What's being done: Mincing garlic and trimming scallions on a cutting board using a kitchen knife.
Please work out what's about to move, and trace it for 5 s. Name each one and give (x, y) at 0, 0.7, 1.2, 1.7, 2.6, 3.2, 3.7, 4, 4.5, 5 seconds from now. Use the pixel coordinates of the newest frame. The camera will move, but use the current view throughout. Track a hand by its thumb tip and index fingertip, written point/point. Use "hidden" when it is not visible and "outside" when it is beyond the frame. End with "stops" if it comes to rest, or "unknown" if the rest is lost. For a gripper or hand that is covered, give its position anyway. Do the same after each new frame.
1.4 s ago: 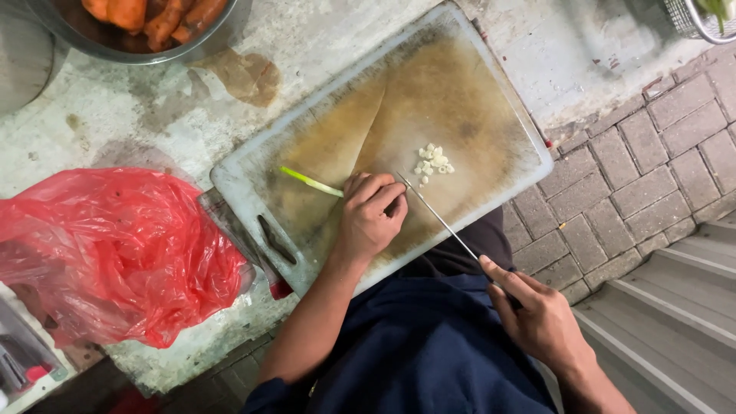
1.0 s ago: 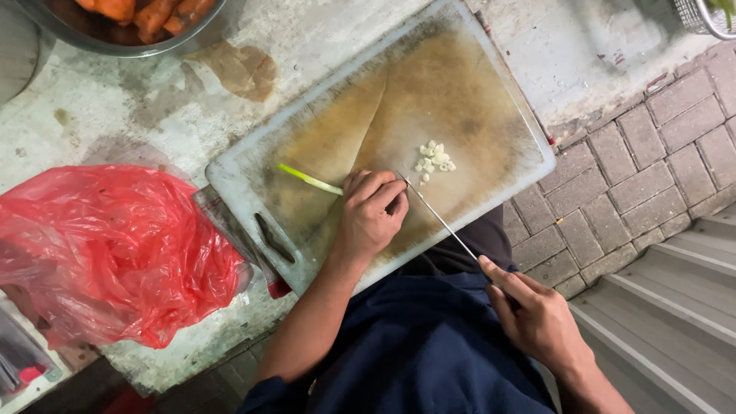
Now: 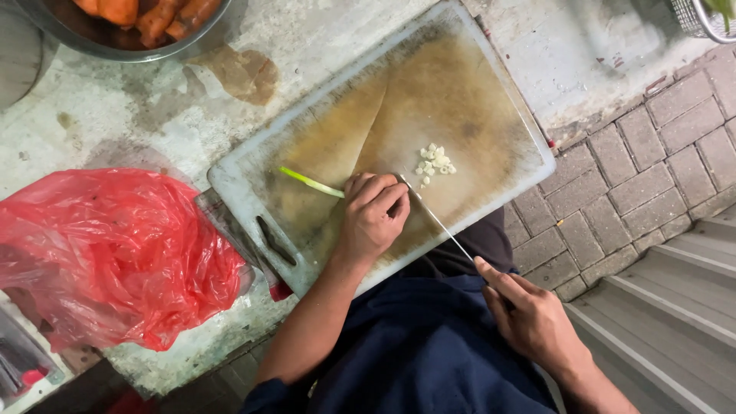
kitchen knife: (455, 240) (480, 232) (492, 231) (530, 244) (462, 250) (464, 251) (450, 235) (463, 246) stops
scallion stalk: (340, 194) (337, 198) (344, 198) (343, 198) (326, 192) stops
left hand: (397, 186)/(403, 198) (413, 197)/(413, 188) (451, 228)/(456, 187) (445, 210)/(437, 164) (396, 189)/(403, 198) stops
right hand: (486, 291)/(478, 259) (507, 277)/(498, 254) (515, 274)/(505, 255) (549, 294)/(546, 277) (496, 303)/(489, 271) (497, 302)/(489, 271) (482, 282)/(473, 251) (498, 295)/(489, 263) stops

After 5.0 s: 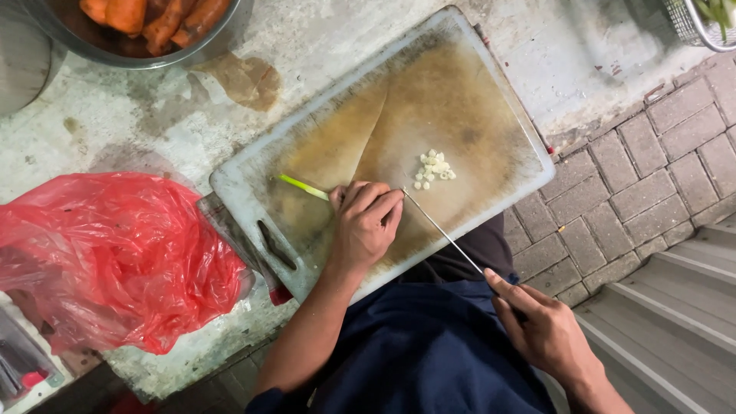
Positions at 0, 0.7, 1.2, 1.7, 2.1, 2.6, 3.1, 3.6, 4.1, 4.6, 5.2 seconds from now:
kitchen knife: (462, 252) (455, 243) (451, 241) (458, 248) (463, 253) (455, 247) (462, 247) (461, 241) (468, 232) (468, 234) (465, 237)
scallion stalk: (327, 197) (326, 197) (328, 197) (328, 197) (328, 197) (329, 200) (328, 200) (330, 199) (345, 189) (341, 190) (338, 190)
left hand: (394, 194)/(399, 203) (397, 194)/(401, 203) (393, 198)/(399, 201) (395, 196)/(399, 205) (398, 196)/(397, 208) (397, 197)/(399, 208) (396, 196)/(397, 208) (397, 197)/(399, 203) (404, 190)/(413, 181) (402, 197)/(408, 195) (402, 192)/(407, 196)
right hand: (497, 303)/(488, 272) (489, 292)/(479, 261) (483, 290)/(474, 259) (490, 295)/(479, 264) (496, 303)/(486, 269) (485, 293)/(474, 262) (493, 297)/(485, 264) (488, 294)/(483, 262) (489, 284)/(488, 253) stops

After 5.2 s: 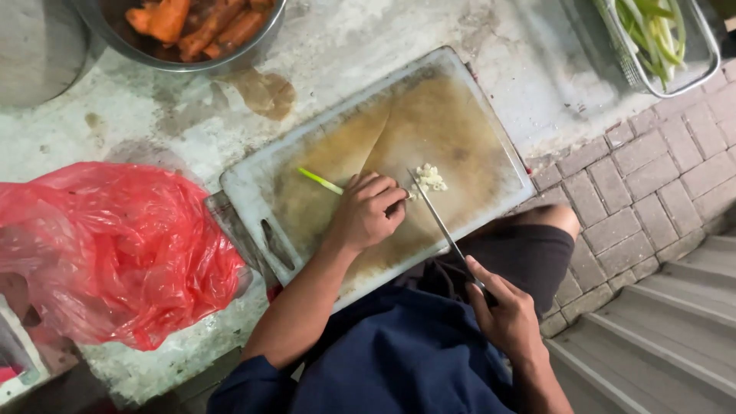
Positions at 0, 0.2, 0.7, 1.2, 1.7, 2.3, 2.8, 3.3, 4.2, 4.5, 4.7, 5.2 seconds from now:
right hand: (472, 287)/(470, 261) (464, 277)/(463, 249) (471, 289)/(466, 258) (481, 302)/(476, 271) (466, 290)/(463, 257) (485, 286)/(482, 254) (475, 292)/(471, 262) (470, 282)/(463, 250) (489, 294)/(484, 261) (481, 296)/(475, 262) stops

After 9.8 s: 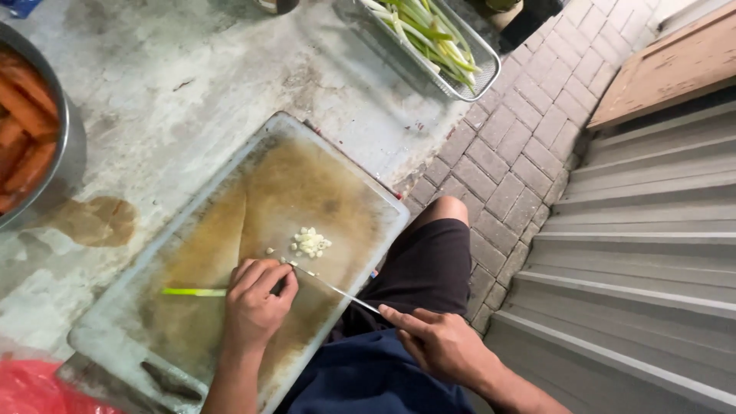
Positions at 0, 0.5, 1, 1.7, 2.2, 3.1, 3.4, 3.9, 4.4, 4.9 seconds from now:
kitchen knife: (360, 301) (359, 301) (364, 297) (366, 300) (363, 298) (368, 286) (378, 285) (397, 283) (410, 280) (412, 274)
left hand: (284, 264)/(290, 273) (285, 262)/(290, 272) (284, 266)/(286, 277) (281, 266)/(285, 277) (280, 267)/(285, 279) (288, 270)/(292, 280) (330, 286)/(327, 264) (330, 276)/(321, 247) (295, 259)/(301, 251) (286, 257)/(276, 245)
right hand: (400, 332)/(382, 307) (403, 333)/(383, 306) (407, 332)/(387, 303) (406, 334)/(387, 305) (406, 334)/(386, 304) (409, 321)/(392, 298) (409, 316)/(393, 297) (436, 313)/(417, 303) (444, 318)/(430, 301) (440, 309)/(435, 272)

